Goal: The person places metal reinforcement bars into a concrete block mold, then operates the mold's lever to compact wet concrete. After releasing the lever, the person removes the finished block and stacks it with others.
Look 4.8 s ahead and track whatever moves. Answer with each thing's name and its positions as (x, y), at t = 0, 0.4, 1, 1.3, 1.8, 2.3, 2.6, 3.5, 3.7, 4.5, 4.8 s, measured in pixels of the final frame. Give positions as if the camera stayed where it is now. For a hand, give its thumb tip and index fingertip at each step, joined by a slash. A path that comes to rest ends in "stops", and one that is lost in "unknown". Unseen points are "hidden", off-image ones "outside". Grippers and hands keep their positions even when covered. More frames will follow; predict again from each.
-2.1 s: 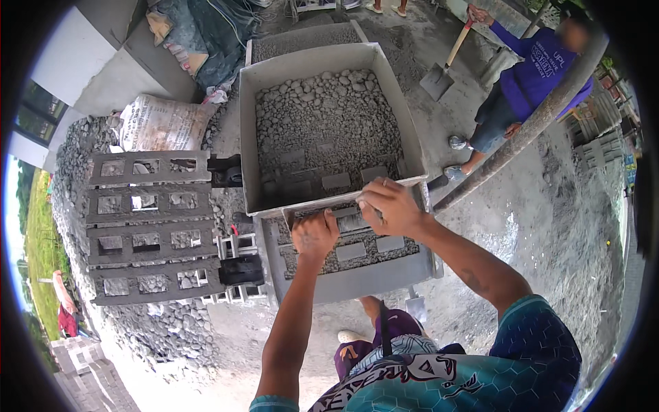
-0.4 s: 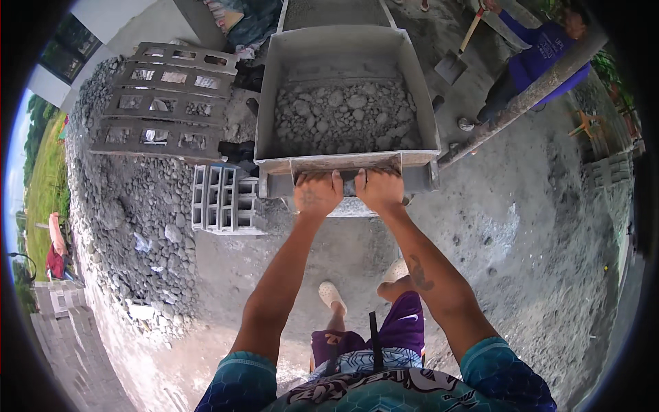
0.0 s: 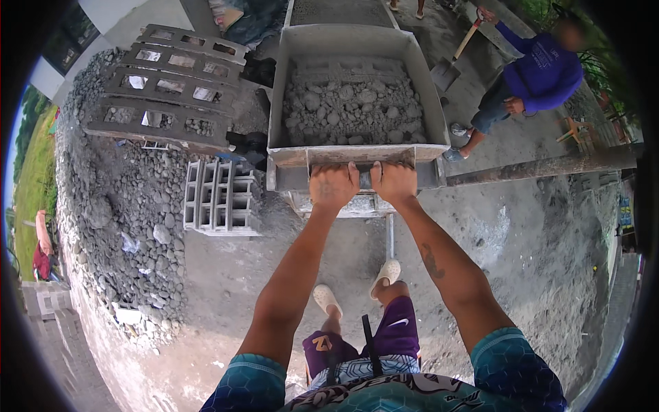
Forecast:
metal feed box: (355, 98) (359, 101) (360, 103) (362, 101) (354, 104) (348, 34) (358, 71) (356, 77) (348, 43) (364, 105) (357, 109)
left hand: (349, 165)/(342, 176) (348, 163)/(340, 174) (348, 169)/(340, 179) (351, 168)/(341, 176) (349, 177)/(341, 188) (337, 77)/(328, 91) (345, 133)/(334, 148) (346, 138)/(340, 149) (339, 75)/(332, 88) (349, 184)/(339, 195) (349, 189)/(342, 196)
right hand: (375, 165)/(382, 173) (374, 163)/(381, 173) (373, 169)/(378, 177) (375, 168)/(380, 174) (373, 176)/(380, 185) (359, 79)/(366, 92) (368, 133)/(375, 147) (365, 139)/(378, 148) (358, 77)/(368, 89) (372, 183)/(380, 190) (371, 186)/(382, 193)

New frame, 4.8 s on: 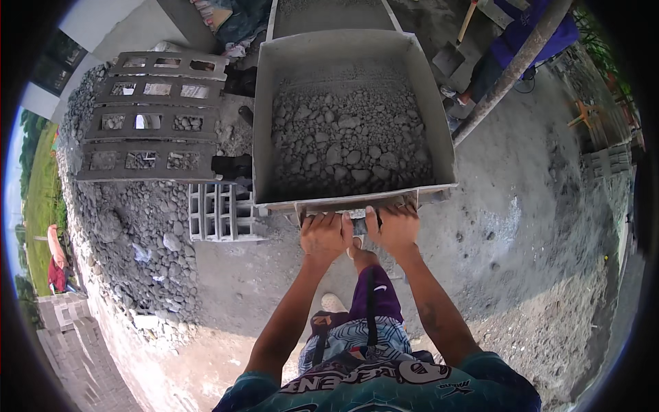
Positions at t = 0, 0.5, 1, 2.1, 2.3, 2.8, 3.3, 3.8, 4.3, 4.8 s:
metal feed box: (350, 124) (340, 32) (365, 123) (343, 43) (347, 59) (358, 127) (346, 54) (350, 64) (361, 126) (340, 46)
left hand: (345, 214)/(339, 220) (327, 73)/(322, 89) (348, 207)/(336, 217) (332, 86)/(325, 104) (336, 125)/(326, 143) (348, 202)/(338, 212) (337, 118)/(331, 130) (344, 139)/(332, 155) (347, 207)/(337, 219) (338, 99)/(330, 112)
right hand: (369, 208)/(381, 213) (347, 74)/(361, 86) (370, 208)/(379, 209) (351, 87)/(365, 99) (357, 125)/(371, 137) (369, 199)/(381, 205) (357, 123)/(370, 130) (366, 139)/(376, 149) (369, 204)/(380, 209) (351, 103)/(368, 110)

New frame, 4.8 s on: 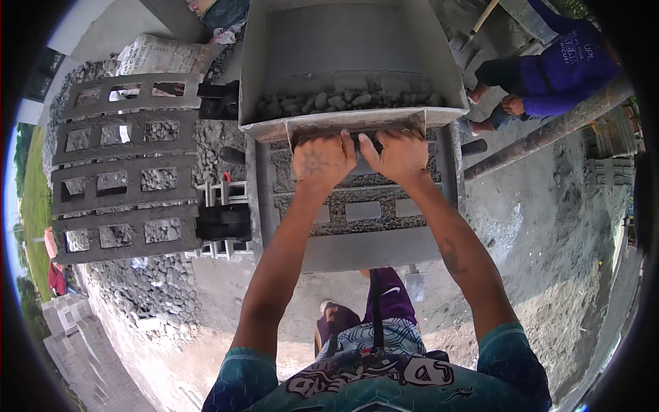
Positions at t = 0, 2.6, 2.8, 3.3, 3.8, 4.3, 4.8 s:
metal feed box: (350, 62) outside stops
slotted metal mold lid: (129, 165) (358, 166) (382, 124) (390, 133) (345, 141) (150, 126) (123, 202)
left hand: (344, 134)/(334, 147) (417, 73)/(418, 58) (402, 68)/(401, 50) (411, 74)/(411, 58) (433, 177)/(408, 159) (60, 135)/(91, 113) (277, 346)/(283, 345)

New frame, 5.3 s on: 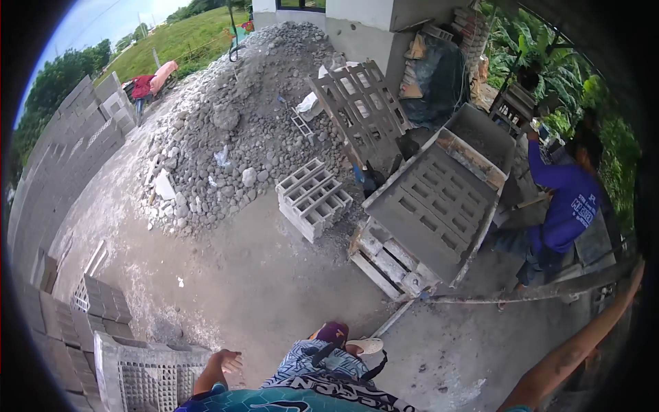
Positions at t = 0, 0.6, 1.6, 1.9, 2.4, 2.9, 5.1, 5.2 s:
long metal lever: (535, 291) outside (350, 367) (357, 382) (352, 374) (351, 381) (426, 296) (426, 296)
left hand: (239, 353)/(239, 359) (388, 348)/(396, 341) (341, 388)/(339, 390) (334, 260)/(329, 255) (324, 245)/(321, 238) (330, 229)/(325, 230) (395, 135)/(399, 147) (395, 140)/(398, 151)

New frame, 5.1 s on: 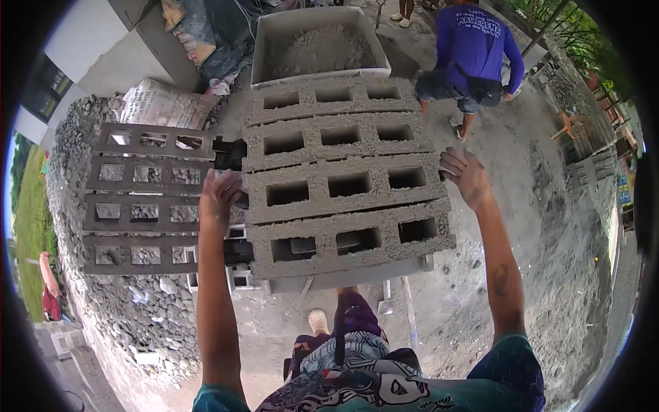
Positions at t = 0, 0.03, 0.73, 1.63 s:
hollow concrete block: (339, 137) (335, 142) (344, 139) (310, 216)
left hand: (209, 175)/(229, 175) (217, 176)/(234, 176) (235, 167)/(249, 167) (182, 230)/(209, 220)
right hand: (466, 149)/(448, 149) (452, 145)/(435, 146) (429, 117)/(415, 120) (446, 185)/(429, 183)

